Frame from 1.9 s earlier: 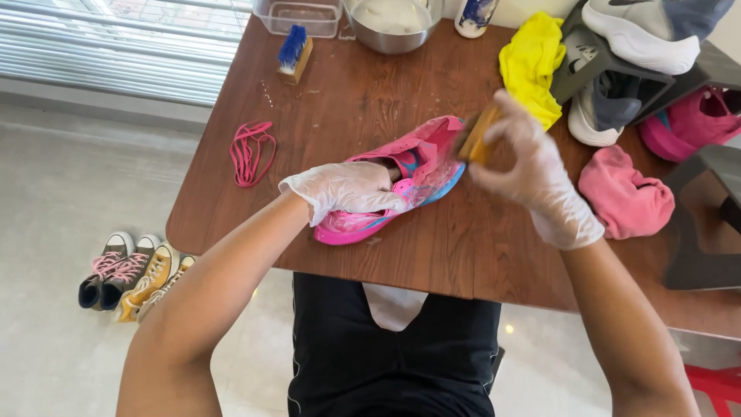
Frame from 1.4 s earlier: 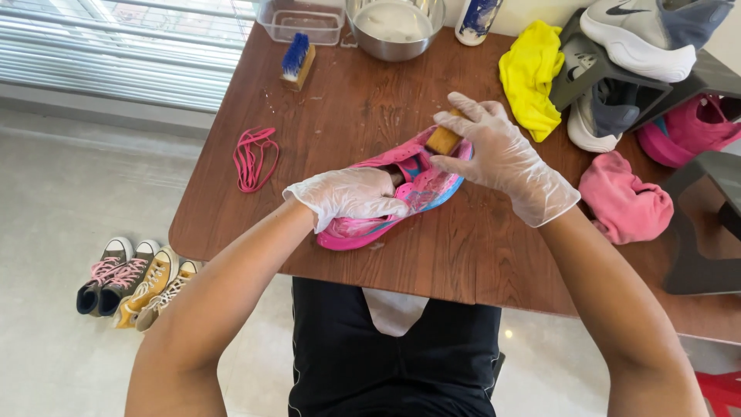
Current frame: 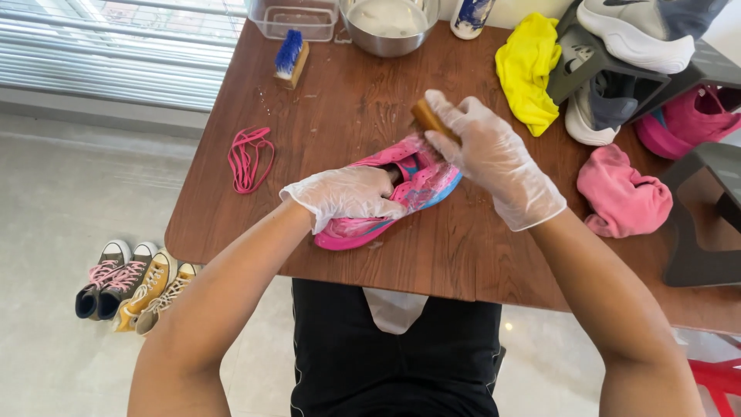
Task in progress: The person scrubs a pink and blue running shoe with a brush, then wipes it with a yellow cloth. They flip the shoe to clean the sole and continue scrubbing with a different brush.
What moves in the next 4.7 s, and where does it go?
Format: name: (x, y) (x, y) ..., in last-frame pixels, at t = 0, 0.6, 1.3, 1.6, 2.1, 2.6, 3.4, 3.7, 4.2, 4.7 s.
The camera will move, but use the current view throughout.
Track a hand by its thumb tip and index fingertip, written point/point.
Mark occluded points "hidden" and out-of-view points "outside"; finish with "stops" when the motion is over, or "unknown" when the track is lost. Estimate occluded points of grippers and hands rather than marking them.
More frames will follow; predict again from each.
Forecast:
wooden brush with brown bristles: (431, 119) (464, 129) (471, 121) (481, 117) (477, 151) (475, 123) (440, 135) (432, 139) (466, 93) (468, 141)
left hand: (407, 221)/(383, 220) (405, 220)/(382, 216) (405, 224)/(388, 220) (407, 228)/(392, 222) (410, 224)/(394, 216) (405, 221)/(390, 211) (406, 223)/(398, 211) stops
right hand: (432, 144)/(428, 105) (464, 141)/(458, 109) (477, 135)/(470, 105) (483, 139)/(481, 103) (472, 164)/(489, 125) (470, 153)/(487, 120) (451, 148)/(465, 122) (444, 152)/(457, 128) (464, 135)/(479, 106) (483, 155)/(472, 122)

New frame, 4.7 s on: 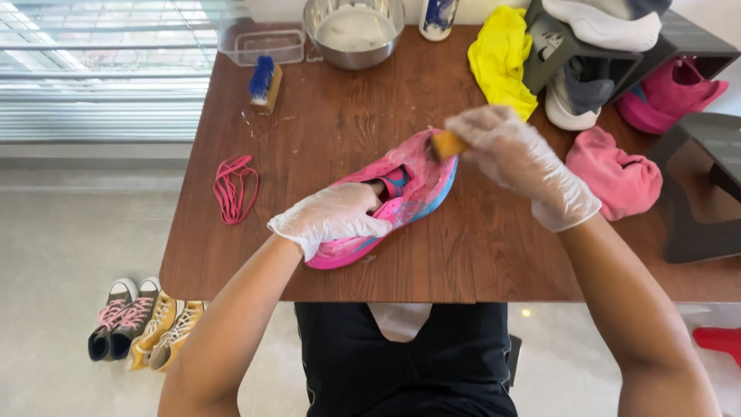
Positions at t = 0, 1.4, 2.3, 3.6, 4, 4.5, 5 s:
pink and blue running shoe: (389, 198) (386, 196) (386, 198) (383, 198) (378, 201) (368, 204) (377, 197)
wooden brush with brown bristles: (448, 144) (440, 197) (457, 198) (463, 172) (422, 135) (389, 149) (433, 125)
left hand: (394, 235)/(389, 219) (399, 233)/(391, 214) (404, 205)/(384, 183) (364, 165)/(379, 134) (361, 153)/(357, 111) (365, 170)/(353, 111) (388, 209)/(398, 179)
right hand: (464, 156)/(449, 125) (448, 229)/(437, 153) (460, 238)/(454, 159) (458, 210)/(474, 132) (412, 154)/(433, 109) (378, 175)/(403, 137) (424, 138)/(451, 107)

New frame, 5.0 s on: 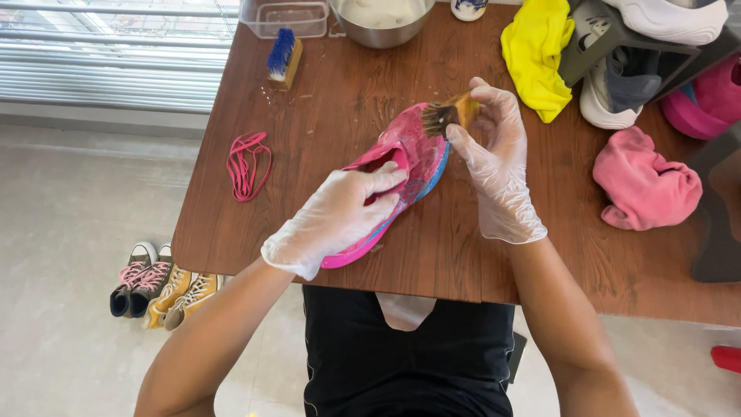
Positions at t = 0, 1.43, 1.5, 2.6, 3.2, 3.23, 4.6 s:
left hand: (398, 199)/(411, 169) (353, 225)/(368, 202) (357, 225)/(368, 199) (348, 187)/(348, 195) (393, 199)/(382, 196) (391, 195)/(381, 194) (356, 112)/(359, 122)
right hand: (442, 127)/(475, 96) (462, 127)/(486, 101) (462, 127)/(486, 102) (459, 135)/(484, 109) (457, 124)/(485, 103) (457, 124)/(485, 104) (493, 101)/(487, 99)

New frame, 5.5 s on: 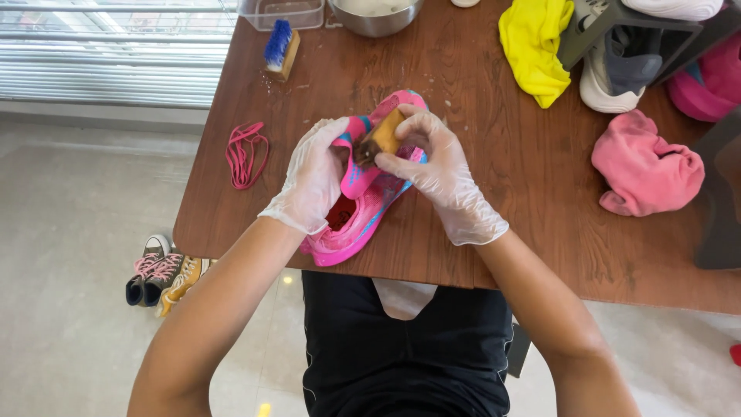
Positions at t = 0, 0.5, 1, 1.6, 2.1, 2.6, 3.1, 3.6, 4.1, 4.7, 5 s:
wooden brush with brown bristles: (381, 138) (390, 115) (363, 132) (379, 154) (408, 118) (392, 123) (381, 129) (397, 137) (391, 128) (402, 124) (414, 117)
left hand: (350, 121)/(344, 130) (349, 162)/(341, 155) (337, 165)/(329, 158) (335, 145)/(336, 146) (346, 207)/(346, 213) (340, 197)/(334, 137) (339, 203)/(340, 117) (350, 189)/(338, 108) (351, 197)/(336, 99) (354, 193)/(357, 157) (352, 195)/(343, 146)
right hand: (374, 157)/(401, 130) (376, 139)/(407, 129) (361, 154)/(392, 140) (384, 179)/(411, 155) (424, 116)/(433, 115) (404, 119)/(417, 122) (403, 120)/(398, 113) (413, 123)/(407, 124) (418, 114)/(406, 111) (426, 115)/(423, 115) (444, 105)/(426, 100)

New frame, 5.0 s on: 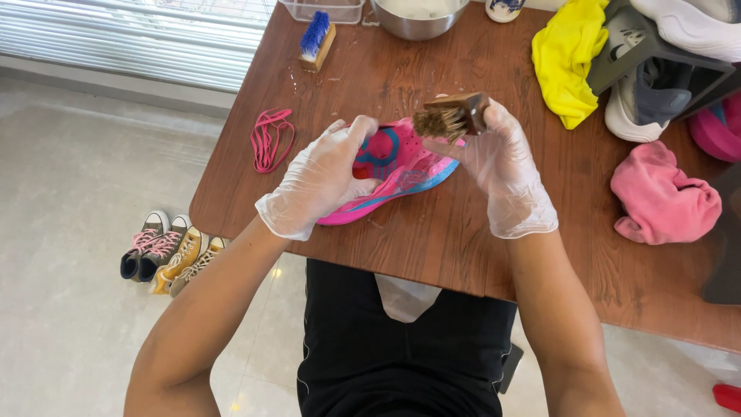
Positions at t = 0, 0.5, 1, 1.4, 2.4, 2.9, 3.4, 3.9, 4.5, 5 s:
pink and blue running shoe: (389, 168) (398, 165) (398, 165) (397, 164) (391, 160) (387, 156) (374, 174) (382, 176) (395, 183) (386, 157)
wooden brush with brown bristles: (452, 117) (483, 101) (492, 102) (493, 100) (477, 128) (459, 136) (428, 121) (416, 146) (445, 138) (489, 113)
left hand: (377, 189)/(374, 139) (391, 164)/(406, 121) (386, 174)/(396, 146) (393, 175)/(400, 136) (359, 202)/(350, 164) (367, 218)/(340, 160) (385, 237)/(364, 190) (387, 248)/(400, 216) (408, 253)/(419, 247) (368, 221)/(360, 181)
right hand: (485, 108)/(465, 102) (524, 96)/(501, 78) (533, 101)/(511, 77) (534, 98)/(513, 74) (455, 165)/(489, 144) (444, 171)/(480, 150) (410, 162)/(440, 147) (408, 178)/(438, 165) (421, 179)/(452, 165) (524, 113)/(500, 81)

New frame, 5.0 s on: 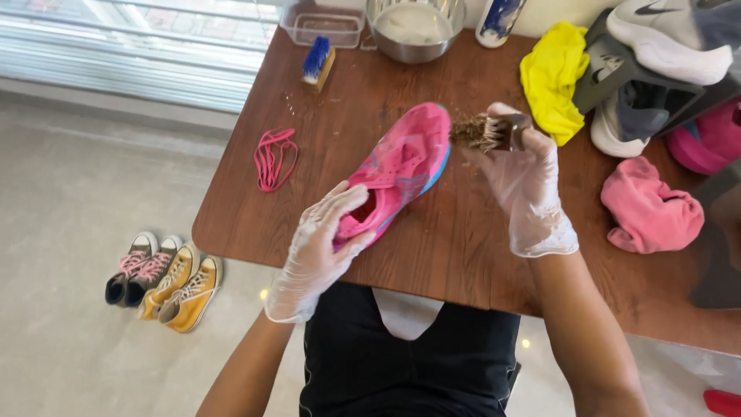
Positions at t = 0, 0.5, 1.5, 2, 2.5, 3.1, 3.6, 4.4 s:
pink and blue running shoe: (394, 174) (395, 165) (395, 165) (397, 163) (383, 184) (393, 181) (386, 168) (386, 159)
wooden brush with brown bristles: (491, 132) (407, 175) (275, 66) stops
yellow cloth: (553, 81) (553, 81) (553, 81) (557, 65) (580, 144) (580, 197) (563, 199) (580, 163)
left hand: (376, 236)/(369, 197) (412, 203)/(396, 142) (285, 75)/(253, 41) (388, 228)/(388, 204) (380, 205)/(342, 205) (393, 179)/(392, 160) (376, 167)/(373, 141) (316, 172)/(345, 157)
right hand: (524, 131)/(499, 102) (449, 161)/(406, 151) (561, 157)/(559, 148) (538, 121)/(560, 97) (633, 115)/(618, 113) (608, 197)/(625, 168) (566, 218)/(584, 199) (614, 156)/(616, 120)

